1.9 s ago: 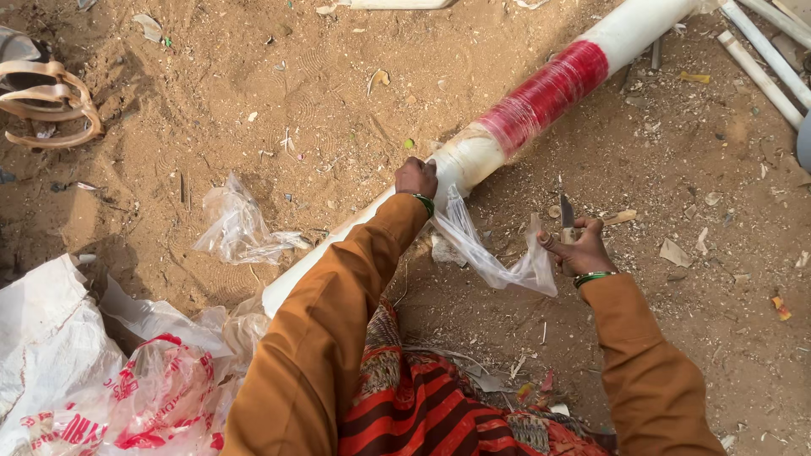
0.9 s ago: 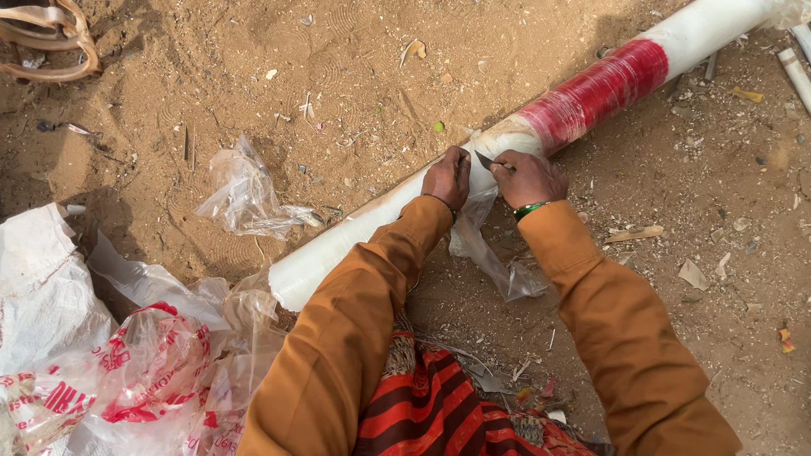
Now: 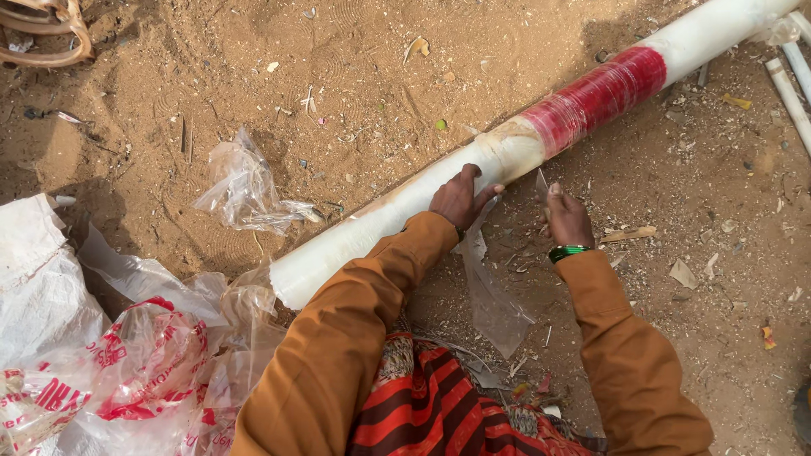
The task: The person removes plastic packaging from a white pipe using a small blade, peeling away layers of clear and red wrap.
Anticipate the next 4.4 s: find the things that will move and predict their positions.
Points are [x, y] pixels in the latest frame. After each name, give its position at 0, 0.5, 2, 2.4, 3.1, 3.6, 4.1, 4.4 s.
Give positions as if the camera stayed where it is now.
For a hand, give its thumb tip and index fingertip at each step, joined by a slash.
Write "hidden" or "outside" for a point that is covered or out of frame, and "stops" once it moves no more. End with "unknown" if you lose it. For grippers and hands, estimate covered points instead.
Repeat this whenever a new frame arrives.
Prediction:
white pipe with red band: [530, 136] [527, 139] [524, 150] [520, 153] [525, 162] [533, 168] [528, 154] [525, 160]
small knife: [544, 187] [500, 192] [405, 241] [403, 248] [399, 241] [371, 271] [353, 241] [358, 245]
long clear plastic strip: [492, 298] [494, 306] [131, 182] stops
left hand: [491, 190]/[474, 179] [482, 207]/[478, 204] [332, 252]/[319, 229] [353, 230]/[347, 228] [361, 258]/[357, 249] [323, 284]/[306, 280] [307, 280]/[307, 275] [302, 292]/[291, 277]
right hand: [548, 187]/[538, 196] [513, 198]/[511, 186] [397, 247]/[403, 212] [386, 258]/[397, 226] [377, 267]/[387, 220] [352, 291]/[369, 241] [338, 274]/[352, 229] [339, 273]/[358, 230]

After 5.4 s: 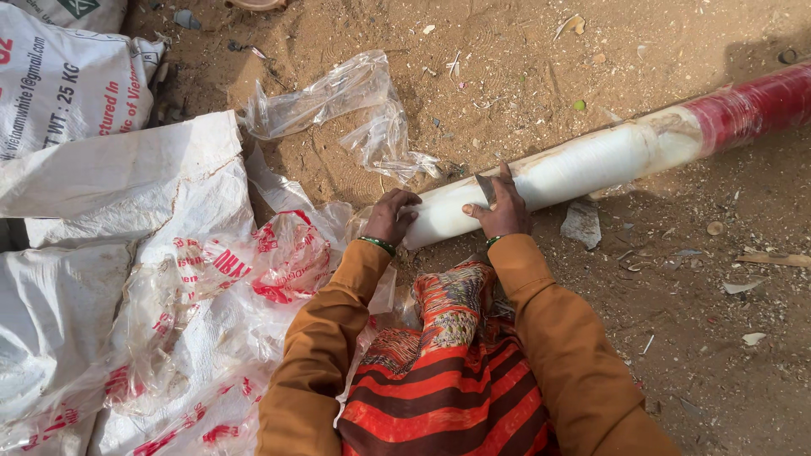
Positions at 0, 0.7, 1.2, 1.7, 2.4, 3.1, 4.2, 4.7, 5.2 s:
white pipe with red band: [694, 129] [684, 128] [679, 127] [678, 123] [679, 127] [694, 128] [702, 114] [718, 128] [724, 124]
small knife: [487, 191] [426, 209] [427, 208] [431, 211] [427, 212] [430, 210] [497, 255] [636, 266] [644, 166]
crumpled brownish clear plastic scrap: [355, 225] [340, 225] [367, 227] [363, 225] [373, 260] [376, 259] [381, 221] stops
left hand: [414, 216]/[415, 205] [401, 221]/[398, 212] [398, 219]/[402, 215] [398, 221]/[395, 223] [402, 224]/[394, 218] [407, 228]/[404, 211] [482, 208]/[451, 170] [580, 150]/[571, 146] [588, 161]/[586, 152]
right hand: [465, 209]/[492, 180] [419, 228]/[430, 202] [418, 223]/[430, 206] [420, 222]/[435, 208] [418, 224]/[433, 211] [419, 225]/[435, 210] [508, 252]/[510, 246] [617, 278]/[626, 276] [642, 177]/[650, 162]

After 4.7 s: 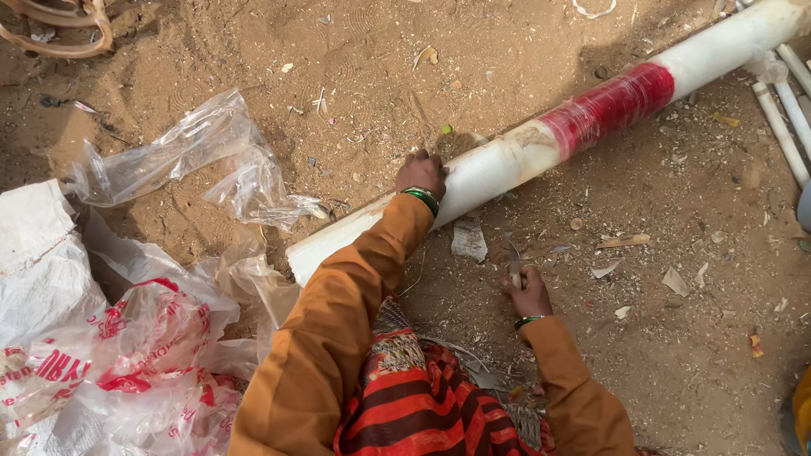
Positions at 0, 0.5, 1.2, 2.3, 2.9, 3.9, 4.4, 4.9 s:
small knife: [514, 265] [499, 178] [493, 174] [495, 173] [500, 183] [519, 144] [527, 160] [498, 181]
left hand: [445, 170]/[436, 166] [453, 179]/[449, 171] [473, 170]/[459, 162] [474, 166]/[468, 163] [479, 168]/[473, 167] [474, 175]/[484, 167] [474, 198]/[476, 179] [473, 174]/[471, 170]
right hand: [501, 280]/[509, 275] [499, 189]/[503, 173] [494, 183]/[496, 166] [497, 184]/[500, 164] [505, 194]/[506, 172] [497, 156]/[519, 138] [500, 178]/[526, 159] [503, 184]/[505, 185]

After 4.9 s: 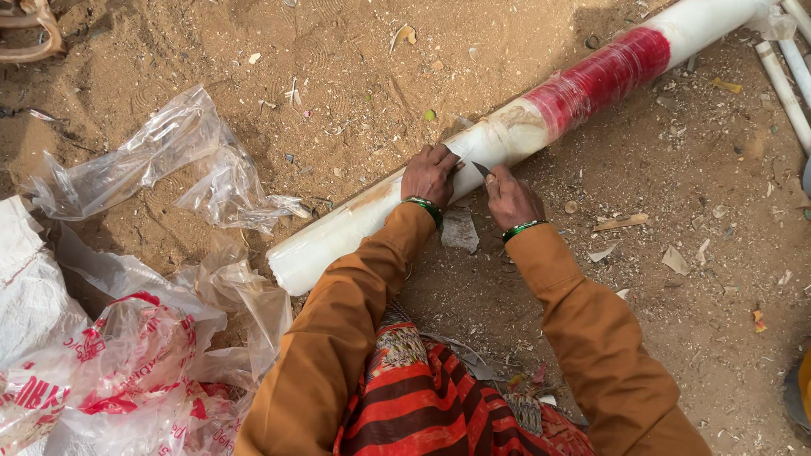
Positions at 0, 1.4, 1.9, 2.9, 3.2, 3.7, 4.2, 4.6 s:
small knife: [485, 172] [471, 172] [484, 170] [468, 161] [462, 151] [450, 143] [470, 169] [500, 175]
left hand: [460, 167]/[457, 163] [449, 174]/[452, 165] [452, 182]/[454, 175] [453, 155]/[448, 152] [451, 154]/[446, 153] [445, 164]/[451, 151] [458, 200]/[467, 188] [444, 208]/[453, 188]
right hand: [490, 175]/[493, 177] [470, 152]/[465, 158] [480, 150]/[476, 154] [471, 166]/[473, 157] [467, 157]/[470, 148] [464, 152]/[461, 140] [475, 169]/[477, 166] [483, 163]/[482, 185]

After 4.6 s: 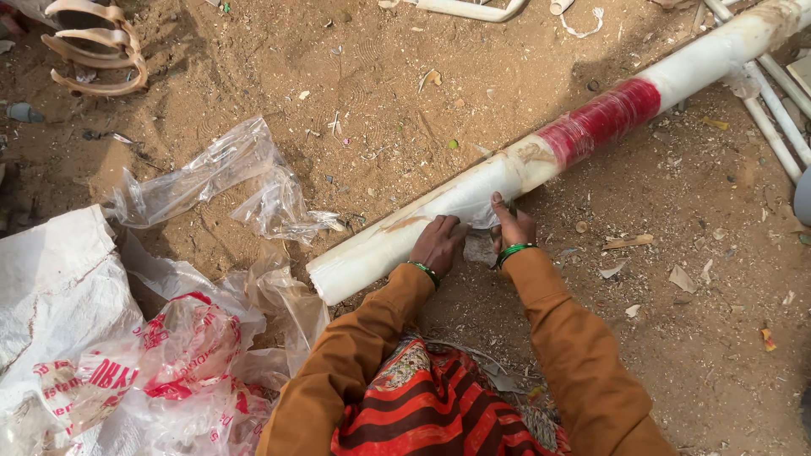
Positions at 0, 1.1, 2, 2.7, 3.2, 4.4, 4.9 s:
white pipe with red band: [545, 151] [563, 180] [544, 211] [570, 189] [570, 189] [582, 170] [580, 171]
small knife: [511, 212] [512, 257] [594, 383] [631, 320] [667, 259] [526, 237] [432, 235]
thin clear plastic strip: [479, 218] [466, 244] stops
left hand: [460, 240]/[468, 222] [414, 280]/[372, 228] [400, 293]/[410, 257] [106, 410]/[72, 351] [393, 239]/[374, 203] [401, 228]/[405, 224] [405, 238]/[405, 228]
right hand: [496, 201]/[494, 220] [494, 247]/[494, 255] [587, 407]/[596, 384] [672, 362]/[654, 330] [675, 285]/[682, 267] [531, 253]/[536, 238] [436, 242]/[427, 228]

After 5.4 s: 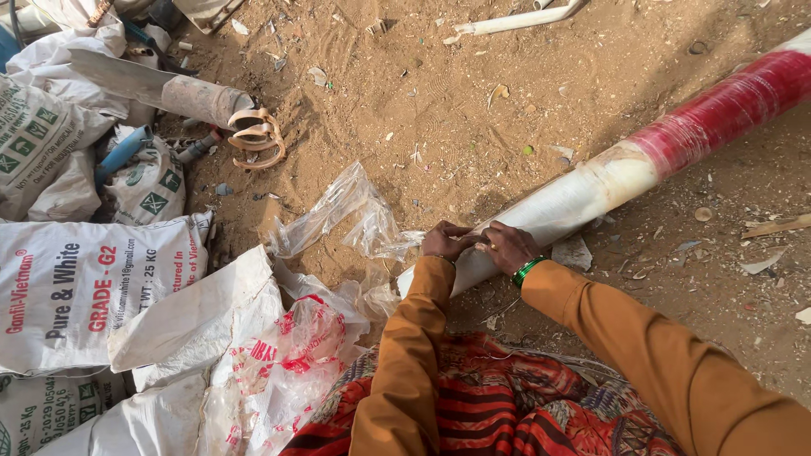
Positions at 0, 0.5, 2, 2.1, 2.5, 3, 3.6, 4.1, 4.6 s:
white pipe with red band: [641, 157] [639, 151] [654, 154] [656, 163] [629, 181] [599, 205] [559, 244] stops
small knife: [482, 238] [512, 285] [723, 298] [724, 303] [746, 301] [696, 320] [608, 345] [379, 295] [460, 284]
thin clear plastic strip: [475, 241] [508, 250] [657, 304] [680, 316] [718, 278] [682, 328] [604, 339] [369, 320] hidden
left hand: [477, 236]/[460, 229] [471, 224]/[464, 224] [482, 264]/[475, 227] [460, 275]/[459, 240] [443, 272]/[452, 254] [430, 282]/[430, 278] [332, 341]/[344, 336] [383, 318]/[385, 281] [295, 351]/[260, 332]
right hand: [485, 246]/[488, 236] [520, 284]/[516, 275] [703, 307]/[717, 289] [702, 315]/[714, 296] [721, 319]/[736, 293] [687, 340]/[699, 311] [608, 368]/[605, 339] [354, 316]/[374, 306] [455, 308]/[455, 290]

